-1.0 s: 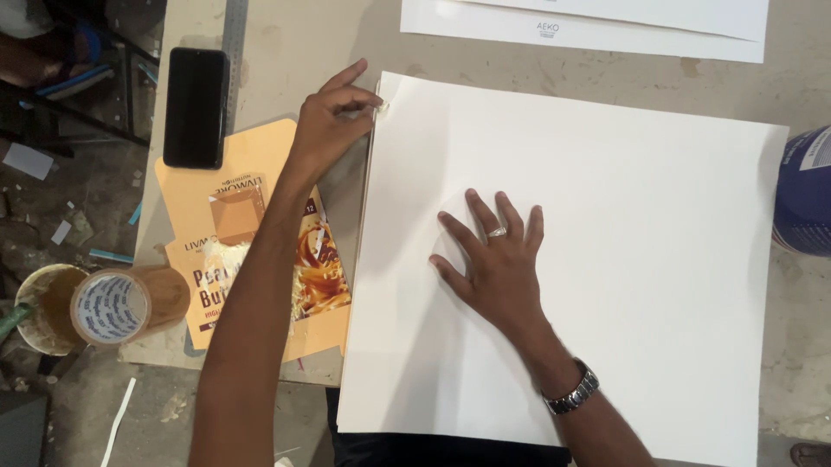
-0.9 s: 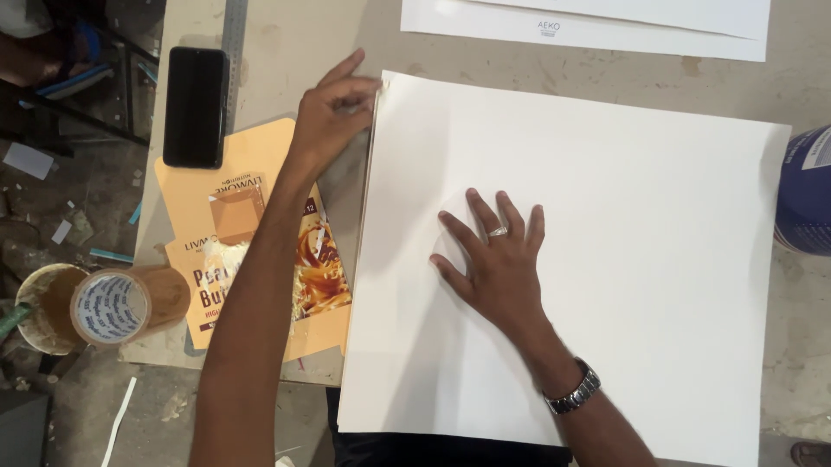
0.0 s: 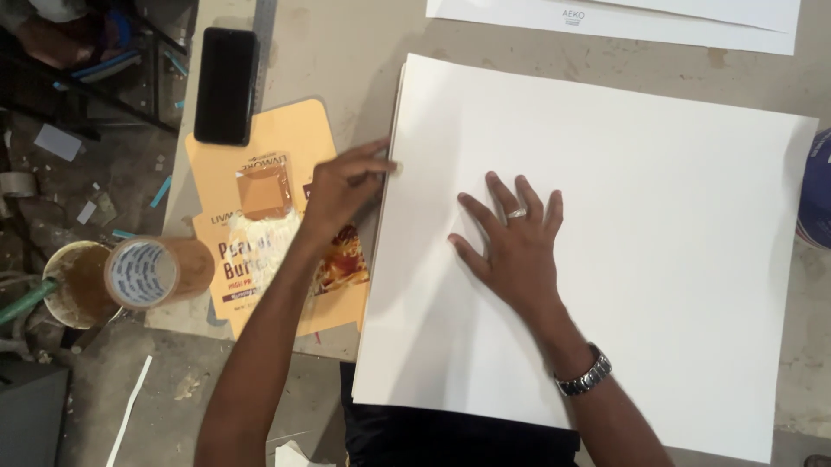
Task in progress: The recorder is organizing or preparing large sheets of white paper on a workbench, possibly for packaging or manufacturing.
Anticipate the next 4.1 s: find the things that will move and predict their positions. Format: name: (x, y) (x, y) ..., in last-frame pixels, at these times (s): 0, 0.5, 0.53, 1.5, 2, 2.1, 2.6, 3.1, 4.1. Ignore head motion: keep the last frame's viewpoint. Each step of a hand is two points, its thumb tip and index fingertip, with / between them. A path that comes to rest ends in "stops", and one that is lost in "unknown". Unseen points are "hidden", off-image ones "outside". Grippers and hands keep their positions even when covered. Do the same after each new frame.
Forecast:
left hand: (376, 178)/(392, 163) (356, 352)/(361, 348) (355, 363)/(359, 360) (324, 385)/(339, 379) (333, 403)/(348, 402) (336, 394)/(351, 381) (327, 335)/(345, 307) (374, 102)/(400, 76) (372, 238)/(384, 237)
right hand: (453, 240)/(464, 199) (453, 245)/(466, 207) (453, 246)/(467, 207) (451, 248)/(463, 212) (455, 249)/(468, 217) (457, 249)/(468, 216) (450, 241)/(466, 204) (440, 258)/(457, 212) (444, 254)/(462, 209)

